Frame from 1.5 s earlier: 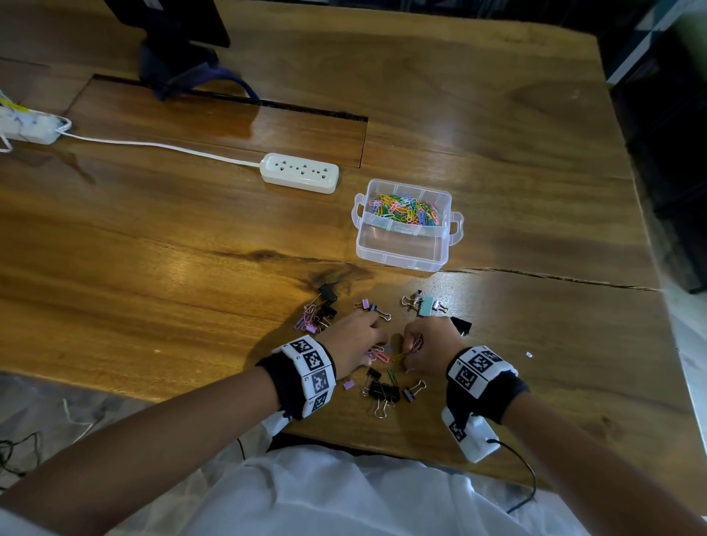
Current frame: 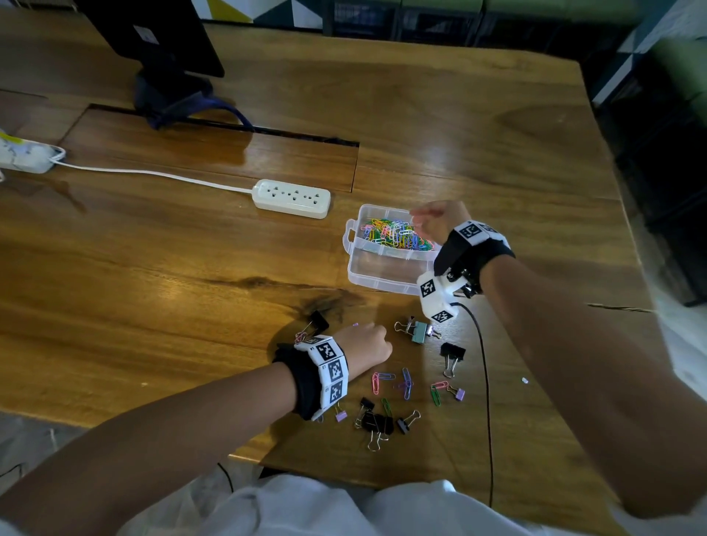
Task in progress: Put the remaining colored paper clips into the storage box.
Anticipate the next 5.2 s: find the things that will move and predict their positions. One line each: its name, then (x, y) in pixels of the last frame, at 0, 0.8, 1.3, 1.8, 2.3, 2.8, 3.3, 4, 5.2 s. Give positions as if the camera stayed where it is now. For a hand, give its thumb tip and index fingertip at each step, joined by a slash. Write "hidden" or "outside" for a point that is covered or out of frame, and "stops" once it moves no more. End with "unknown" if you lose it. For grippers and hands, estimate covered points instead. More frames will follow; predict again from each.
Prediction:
large black binder clip: hidden hidden (319, 367) (319, 367) (319, 367) (319, 367) (320, 361) (295, 352) (272, 323)
bunch of blue and pink paper clips: (407, 384) (407, 384) (407, 384) (407, 384) (407, 384) (407, 384) (389, 376) (363, 365) (361, 377)
left hand: (361, 348)/(371, 347) (368, 317)/(379, 315) (391, 230)/(393, 221) (386, 222)/(389, 221) (374, 222)/(390, 212) (349, 359)/(356, 343) (328, 375)/(332, 348) (309, 358)/(311, 339) (280, 324)/(280, 312)
right hand: (427, 230)/(410, 217) (452, 366)/(441, 360) (476, 385)/(461, 381) (444, 402)/(430, 369) (438, 393)/(427, 373) (441, 405)/(429, 379) (384, 388)/(375, 363) (356, 379)/(349, 353) (347, 338)/(335, 327)

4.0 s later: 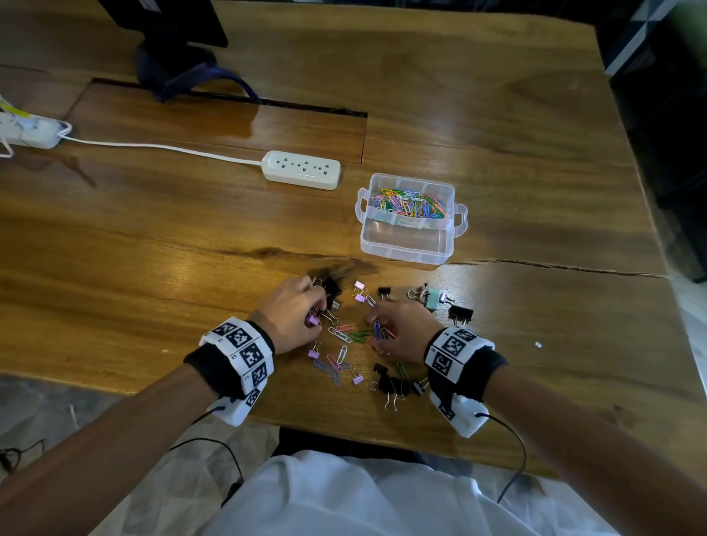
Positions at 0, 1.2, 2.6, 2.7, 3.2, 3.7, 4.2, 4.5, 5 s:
large black binder clip: (310, 319) (287, 291) (284, 291) (284, 290) (282, 282) stops
medium black binder clip: (330, 287) (330, 287) (357, 266) (359, 268) (374, 274) (388, 279) stops
left hand: (325, 324)/(326, 306) (295, 292)/(295, 280) (277, 275)/(277, 275) (293, 292)/(294, 291) (306, 313)/(313, 299) (308, 317)/(310, 308) (313, 312)/(307, 313) (320, 296)/(314, 299) (341, 293)/(336, 294)
right hand: (372, 343)/(364, 319) (362, 305)/(350, 294) (346, 297)/(332, 298) (348, 304)/(334, 303) (371, 287)/(344, 260) (380, 288)/(378, 269) (367, 353)/(360, 326) (378, 356)/(375, 311) (374, 343)/(363, 331)

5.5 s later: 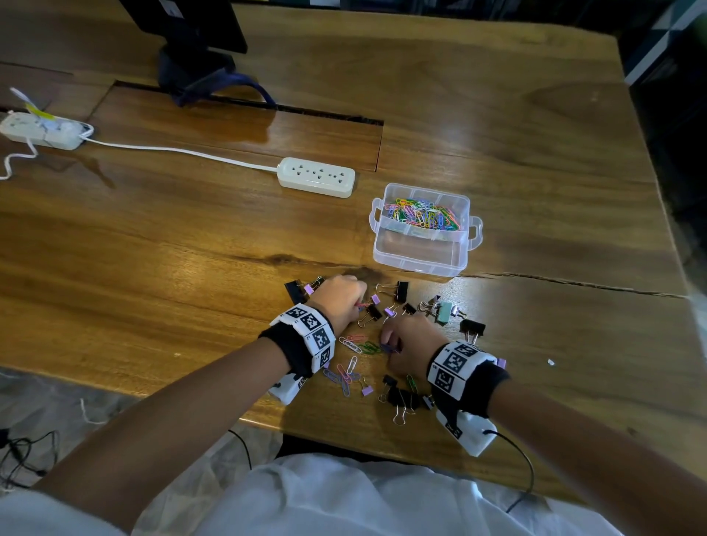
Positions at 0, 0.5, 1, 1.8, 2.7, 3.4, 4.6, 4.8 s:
bunch of blue and pink paper clips: (393, 346) (406, 341) (422, 332) hidden hidden hidden hidden hidden
left hand: (353, 304)/(355, 304) (359, 308)/(359, 303) (405, 225)/(401, 220) (407, 212)/(418, 213) (350, 335)/(359, 312) (366, 347)/(367, 343) (379, 348)/(389, 337) (379, 350)/(386, 340)
right hand: (391, 358)/(379, 343) (403, 356)/(398, 354) (420, 349)/(414, 345) (443, 231)/(447, 226) (442, 274)/(429, 276) (405, 360)/(403, 354) (401, 357)/(400, 357) (406, 354)/(406, 355)

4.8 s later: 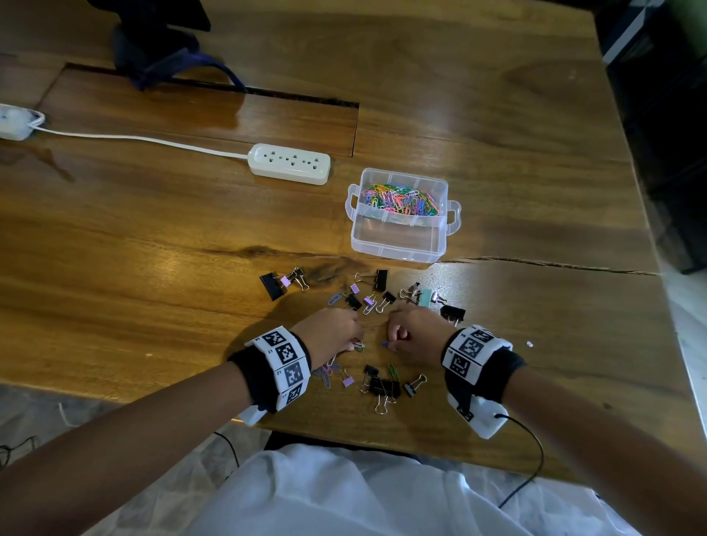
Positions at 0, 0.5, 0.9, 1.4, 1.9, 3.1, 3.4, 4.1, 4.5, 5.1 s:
clear plastic storage box: (401, 216) (401, 216) (401, 216) (402, 224) (403, 232) stops
left hand: (359, 340)/(367, 329) (356, 330)/(363, 330) (349, 322)/(358, 323) (355, 318)/(364, 314) (393, 213)/(390, 210) (373, 253)/(378, 260) (328, 292)/(334, 292) (346, 299)/(345, 297) (366, 303)/(379, 290) (370, 307)/(374, 298)
right hand: (387, 343)/(387, 343) (421, 232)/(426, 234) (431, 193)/(424, 196) (430, 225)/(419, 221) (426, 296)/(413, 289) (411, 324)/(399, 323) (393, 361)/(374, 359) (400, 361)/(386, 356) (394, 361)/(388, 360) (417, 342)/(409, 339)

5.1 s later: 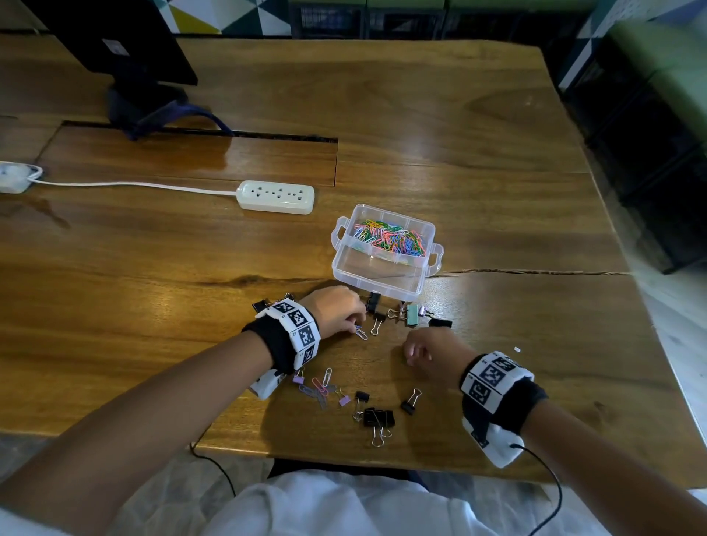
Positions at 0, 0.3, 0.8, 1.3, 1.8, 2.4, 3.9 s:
left hand: (361, 325)/(364, 317) (361, 333)/(360, 327) (364, 342)/(358, 337) (322, 395)/(322, 386) (327, 386)/(333, 384) (347, 281)/(346, 280) (307, 387)/(289, 381)
right hand: (408, 356)/(401, 354) (460, 332)/(451, 329) (406, 381)/(394, 374) (365, 364)/(359, 366) (401, 264)/(400, 265) (396, 289)/(399, 283) (340, 364)/(338, 361)

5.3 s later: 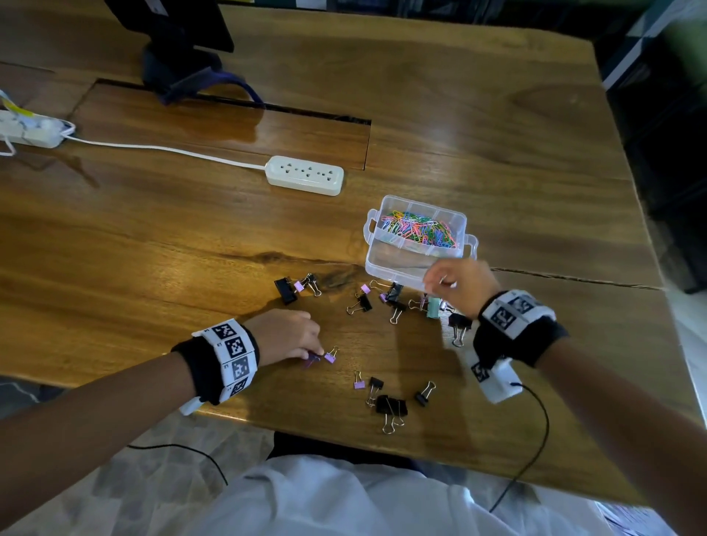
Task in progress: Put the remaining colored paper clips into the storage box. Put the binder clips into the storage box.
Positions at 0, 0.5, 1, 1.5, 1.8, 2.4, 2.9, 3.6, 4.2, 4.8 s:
mint green binder clip: (433, 307) (433, 307) (433, 307) (433, 307) (433, 307) (433, 307) (426, 309) (435, 322) (445, 255) (442, 256)
large black binder clip: (460, 323) (460, 323) (460, 323) (460, 323) (460, 323) (460, 323) (440, 315) (444, 316) (442, 294) (440, 271)
large black binder clip: (285, 290) (285, 290) hidden hidden hidden (302, 297) hidden hidden (376, 256) (403, 259)
left hand: (319, 350)/(331, 346) (313, 351)/(311, 352) (384, 239)/(382, 237) (402, 209)/(405, 208) (355, 227)/(362, 222) (324, 309)/(319, 273) (381, 330)/(376, 281) (369, 323)/(369, 302) (388, 273)/(383, 260) (403, 246)/(411, 241)
right hand: (427, 285)/(424, 284) (455, 224)/(450, 223) (452, 232)/(439, 232) (455, 286)/(444, 279) (460, 292)/(451, 278) (469, 354)/(488, 323) (409, 336)/(426, 294) (427, 335)/(427, 316) (441, 269)/(437, 247) (453, 243)/(435, 233)

